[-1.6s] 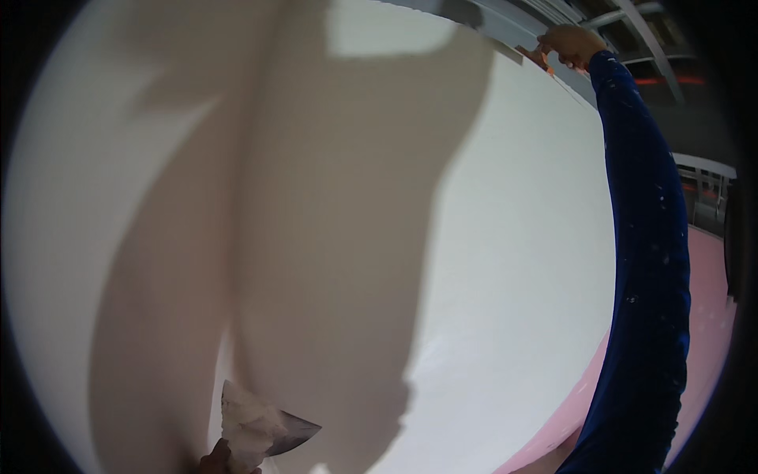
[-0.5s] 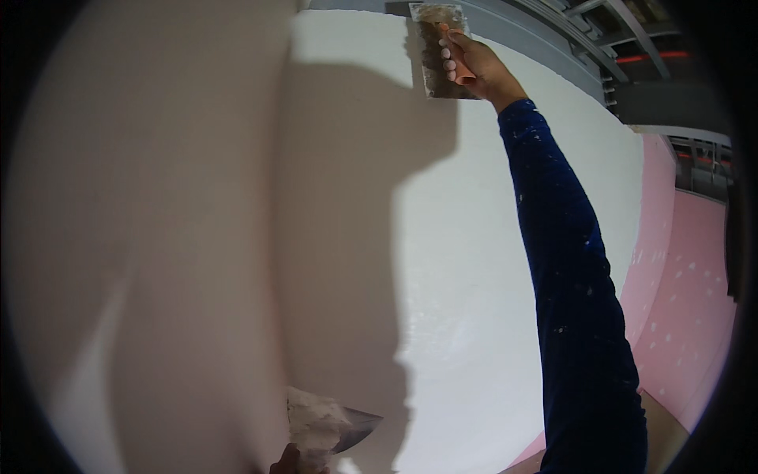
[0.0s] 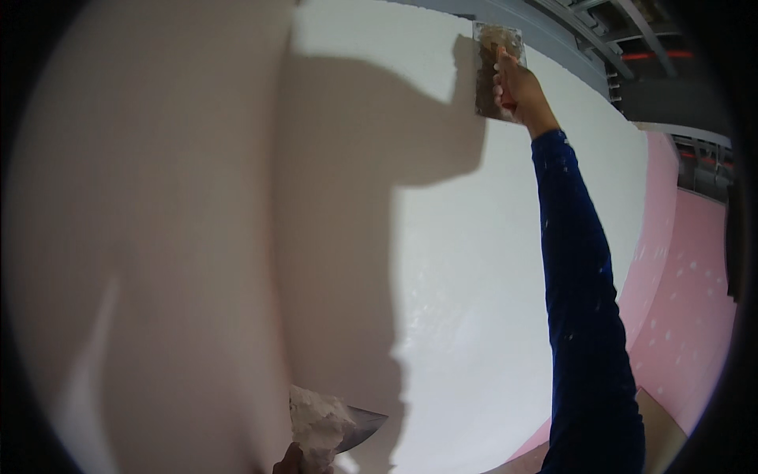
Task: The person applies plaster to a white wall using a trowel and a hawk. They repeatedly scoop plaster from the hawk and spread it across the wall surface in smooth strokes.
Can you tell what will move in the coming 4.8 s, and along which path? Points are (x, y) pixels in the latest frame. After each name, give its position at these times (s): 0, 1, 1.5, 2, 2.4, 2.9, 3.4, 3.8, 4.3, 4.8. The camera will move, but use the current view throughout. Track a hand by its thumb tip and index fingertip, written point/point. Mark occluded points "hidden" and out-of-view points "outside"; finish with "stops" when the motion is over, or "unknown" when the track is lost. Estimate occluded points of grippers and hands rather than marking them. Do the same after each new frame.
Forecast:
rectangular steel trowel with orange handle: (499, 72) (460, 63) (455, 49) (462, 78) (462, 59) (545, 99) (568, 129) (446, 345) (414, 381) (432, 277)
putty knife loaded with plaster: (327, 424) (335, 417) (340, 415) (342, 412) (336, 415) (324, 428) (331, 399) (355, 388) (357, 394) (297, 383)
left hand: (325, 463)/(313, 456) (333, 460)/(321, 446) (339, 451)/(326, 445) (339, 453)/(328, 442) (333, 454)/(323, 443) (321, 462)/(311, 448) (334, 449)/(311, 421) (361, 443)/(330, 418) (364, 439)/(342, 420) (304, 421)/(287, 405)
right hand: (498, 51)/(490, 65) (456, 44)/(448, 59) (454, 32)/(449, 44) (463, 64)/(456, 74) (445, 47)/(443, 56) (546, 81)/(539, 85) (565, 139)/(553, 141) (461, 408)/(454, 412) (419, 435)/(416, 437) (417, 318)/(411, 324)

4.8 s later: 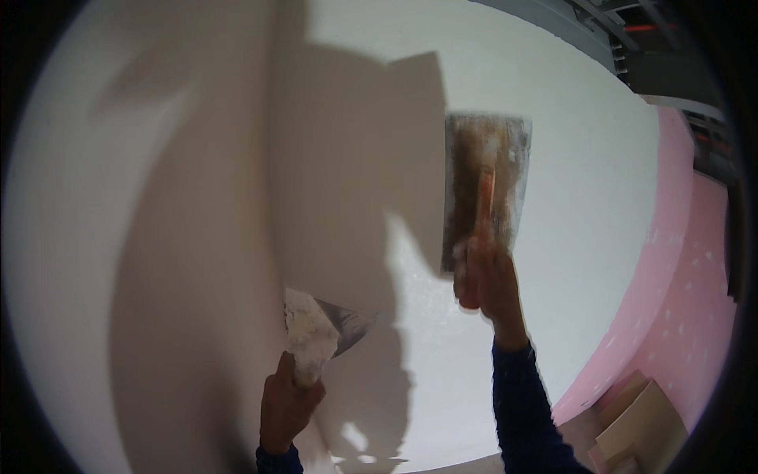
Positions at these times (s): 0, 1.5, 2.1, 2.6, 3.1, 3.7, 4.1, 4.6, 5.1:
rectangular steel trowel with orange handle: (486, 194) (507, 95) (379, 19) (423, 38) (542, 78) (391, 22) (433, 26) (549, 72) (403, 44)
putty knife loaded with plaster: (317, 332) (263, 337) (279, 339) (276, 348) (271, 343) (286, 336) (277, 337) (278, 334) (297, 332)
left hand: (322, 382)/(303, 361) (258, 383)/(252, 364) (269, 384)/(260, 363) (267, 381)/(265, 368) (261, 375)/(256, 360) (273, 373)/(267, 355) (269, 372)/(261, 354) (268, 372)/(258, 346) (276, 369)/(278, 356)
right hand: (470, 241)/(461, 253) (517, 81)/(501, 97) outside/(359, 12) outside/(407, 6) (546, 56)/(540, 66) (358, 10)/(367, 13) (404, 18)/(413, 13) (545, 46)/(540, 56) (390, 34)/(393, 46)

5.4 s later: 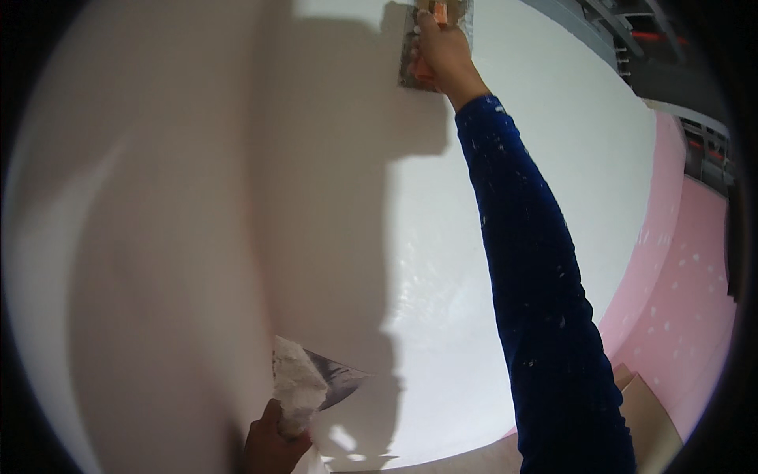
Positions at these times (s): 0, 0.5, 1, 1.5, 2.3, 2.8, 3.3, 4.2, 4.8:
rectangular steel trowel with orange handle: (436, 33) (542, 82) (459, 24) (457, 21) (547, 94) (423, 45) (522, 69) (432, 46) (487, 65)
putty knife loaded with plaster: (308, 382) (287, 391) (303, 379) (298, 383) (297, 382) (305, 382) (290, 393) (317, 383) (305, 394)
left hand: (297, 425)/(286, 406) (278, 424)/(268, 409) (299, 425)/(282, 401) (289, 424)/(278, 408) (288, 420)/(285, 404) (295, 428)/(286, 407) (278, 426)/(272, 413) (311, 434)/(296, 417) (298, 433)/(291, 423)
right hand: (418, 15)/(416, 32) (554, 61)/(541, 71) (451, 2)/(443, 18) outside/(436, 6) (556, 80)/(541, 90) (398, 26)/(398, 42) (520, 45)/(514, 53) (417, 28)/(412, 46) (488, 35)/(499, 34)

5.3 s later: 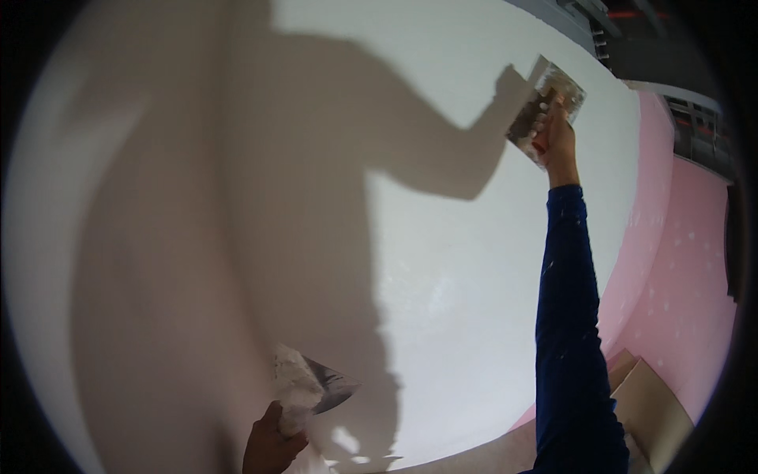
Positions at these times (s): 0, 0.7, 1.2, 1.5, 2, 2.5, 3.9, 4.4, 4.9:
rectangular steel trowel with orange handle: (546, 113) (399, 44) (533, 95) (554, 127) (386, 78) (455, 108) (429, 140) (383, 87) (399, 74)
putty knife loaded with plaster: (306, 386) (308, 384) (291, 395) (301, 386) (305, 371) (295, 383) (309, 371) (312, 372) (305, 378)
left hand: (297, 430)/(289, 412) (298, 426)/(294, 405) (287, 428)/(277, 410) (298, 423)/(284, 399) (304, 419)/(289, 401) (290, 417)/(281, 403) (310, 417)/(297, 400) (312, 419)/(299, 401) (301, 421)/(288, 403)
right hand: (554, 92)/(538, 100) (375, 28)/(376, 44) (539, 69)/(530, 81) (562, 114)/(548, 121) (366, 71)/(364, 91) (444, 84)/(446, 90) (434, 138)/(426, 149) (361, 88)/(362, 94) (379, 67)/(381, 78)

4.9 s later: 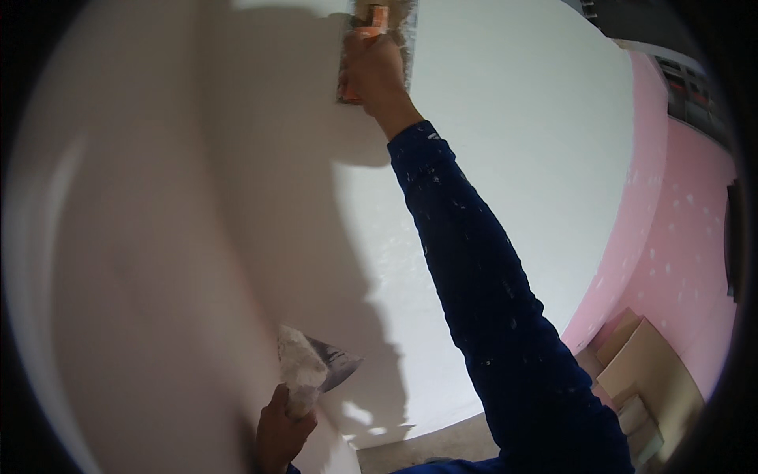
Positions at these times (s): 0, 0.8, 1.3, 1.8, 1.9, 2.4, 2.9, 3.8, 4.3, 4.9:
rectangular steel trowel with orange handle: (375, 41) (535, 105) (355, 76) (463, 74) (490, 75) (488, 98) (362, 90) (361, 71) (499, 77) (408, 97)
putty knife loaded with plaster: (310, 367) (310, 368) (319, 362) (314, 368) (312, 371) (318, 364) (331, 359) (330, 361) (323, 366) (331, 364)
left hand: (311, 411)/(296, 394) (312, 413)/(298, 396) (324, 411)/(307, 395) (318, 414)/(303, 397) (312, 409)/(300, 395) (320, 418)/(302, 398) (328, 411)/(308, 388) (332, 412)/(313, 392) stops
right hand: (353, 36)/(356, 48) (529, 97)/(522, 101) (323, 88)/(326, 90) (448, 62)/(446, 70) (484, 64)/(478, 70) (489, 111)/(473, 115) (349, 103)/(348, 109) (330, 84)/(333, 89) (490, 69)/(486, 77) (394, 131)/(394, 136)

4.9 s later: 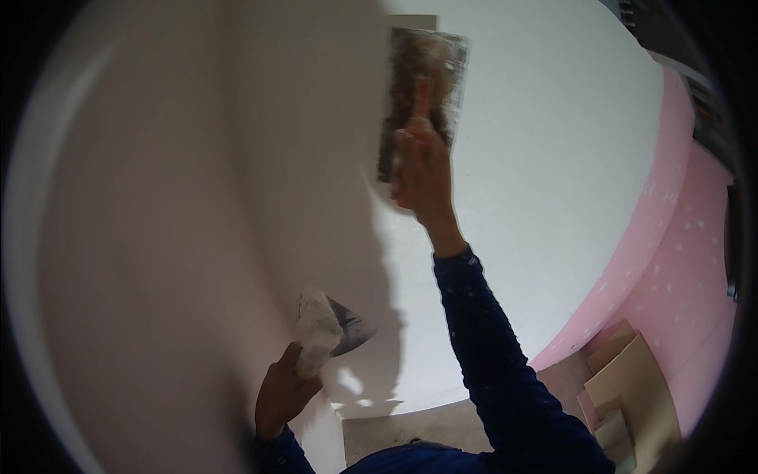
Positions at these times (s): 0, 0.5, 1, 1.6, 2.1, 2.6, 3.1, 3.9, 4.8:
rectangular steel trowel with orange handle: (423, 104) (426, 107) (512, 121) (417, 96) (476, 118) (376, 85) (500, 76) (387, 88) (540, 94)
putty knife loaded with plaster: (326, 332) (327, 331) (315, 334) (318, 306) (317, 303) (314, 305) (309, 308) (323, 302) (318, 310)
left hand: (321, 377)/(306, 357) (323, 376)/(307, 357) (317, 377)/(306, 359) (315, 346)/(302, 333) (315, 348)/(302, 330) (313, 348)/(299, 332) (310, 354)/(298, 334) (320, 347)/(306, 330) (311, 351)/(300, 332)
right hand: (406, 135)/(405, 138) (401, 115)/(405, 118) (517, 121)/(508, 129) (407, 109)/(402, 116) (469, 123)/(462, 130) (355, 106)/(361, 108) (496, 70)/(492, 81) (369, 113)/(372, 119) (543, 94)/(533, 100)

